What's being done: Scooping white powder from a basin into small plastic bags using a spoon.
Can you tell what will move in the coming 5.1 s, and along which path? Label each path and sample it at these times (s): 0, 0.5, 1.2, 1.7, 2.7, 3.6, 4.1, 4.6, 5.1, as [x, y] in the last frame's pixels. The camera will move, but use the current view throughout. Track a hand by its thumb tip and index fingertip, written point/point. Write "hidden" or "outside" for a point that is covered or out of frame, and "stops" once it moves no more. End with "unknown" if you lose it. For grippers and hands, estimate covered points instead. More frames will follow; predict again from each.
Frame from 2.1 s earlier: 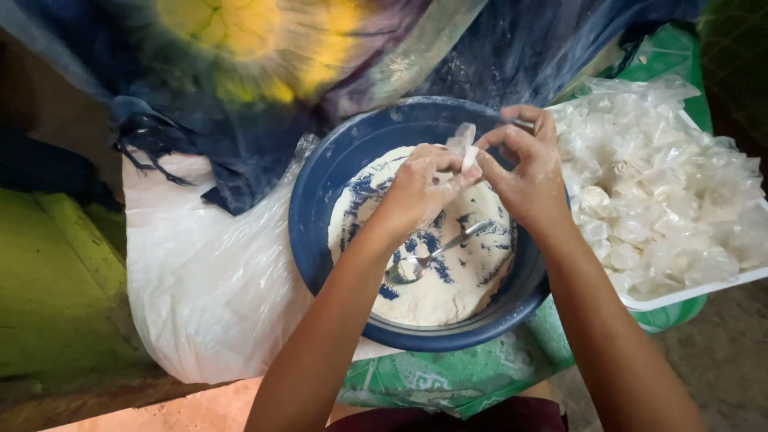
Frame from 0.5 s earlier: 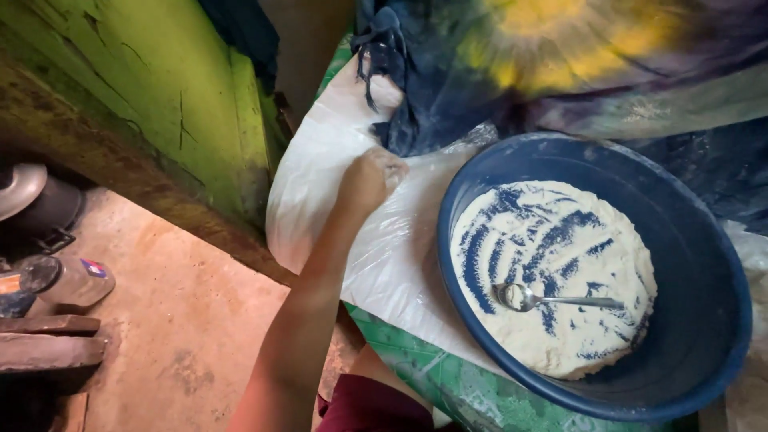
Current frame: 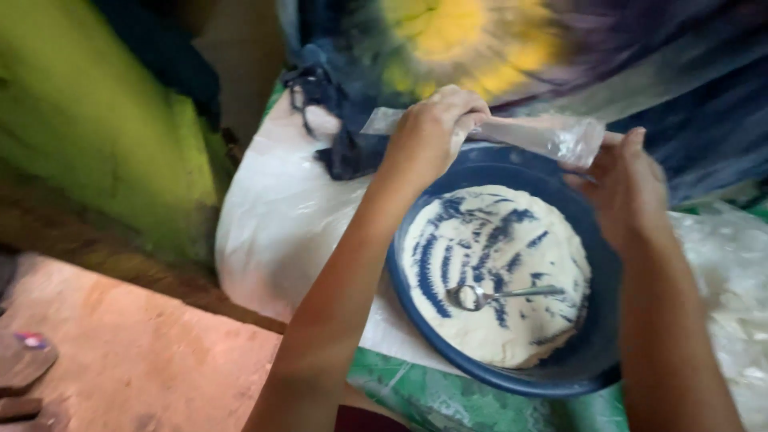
metal spoon: [499, 295] [499, 295] [499, 295] [499, 295] [502, 287] [510, 322] [585, 217] [568, 195] [581, 183]
narrow clear plastic bag: [504, 130] [482, 150] [479, 149] [470, 155] [448, 150] [450, 152] [456, 159] [454, 188] [450, 192]
left hand: [479, 114]/[482, 117] [567, 172]/[553, 168] [547, 172]/[535, 169] [520, 187]/[529, 178] [518, 149]/[518, 154] [524, 148]/[524, 152] [521, 177]/[535, 169] [532, 194]/[543, 179] [523, 185]/[537, 174]
right hand: [634, 131]/[585, 133] [559, 177]/[567, 181] [546, 176]/[544, 179] [546, 181]/[549, 180] [546, 290]/[538, 297] [531, 313]/[525, 321] [641, 222]/[637, 220] [608, 177]/[625, 198] [640, 171]/[654, 174]

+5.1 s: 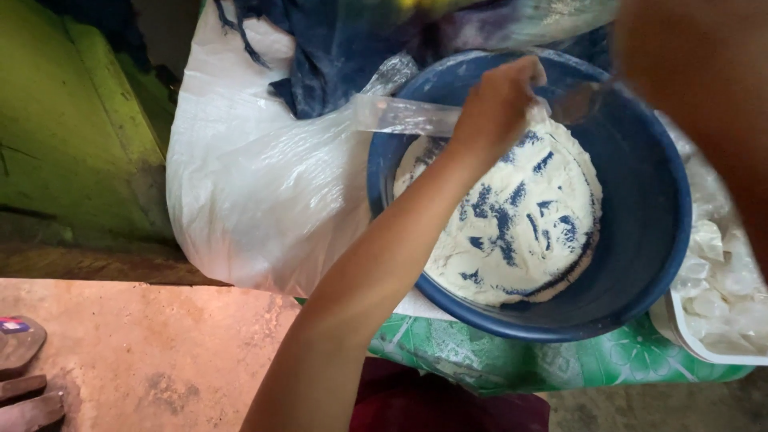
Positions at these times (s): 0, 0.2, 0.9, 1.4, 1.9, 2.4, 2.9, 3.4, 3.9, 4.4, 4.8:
metal spoon: [595, 91] [568, 153] [569, 170] [579, 109] [581, 158] [506, 197] stops
narrow clear plastic bag: [437, 119] [426, 113] [426, 119] [446, 122] [510, 127] [543, 101] [598, 43] [524, 114] [541, 109] [529, 115] [531, 101]
left hand: [524, 101]/[542, 85] [509, 95]/[526, 78] [504, 107]/[527, 92] [534, 112]/[550, 98] [534, 83]/[537, 61] [568, 50]/[564, 33] [570, 102]/[565, 82] [492, 126]/[504, 117] [536, 66]/[545, 69] [521, 97]/[531, 89] [538, 82]/[541, 84]
right hand: [671, 67]/[688, 70] [609, 128]/[616, 130] [630, 162]/[616, 163] [617, 82]/[625, 101] [621, 127]/[635, 142] [580, 93]/[601, 58] outside [566, 109]/[567, 113] [529, 109]/[505, 112] [555, 89]/[556, 83] [541, 102]/[562, 91]

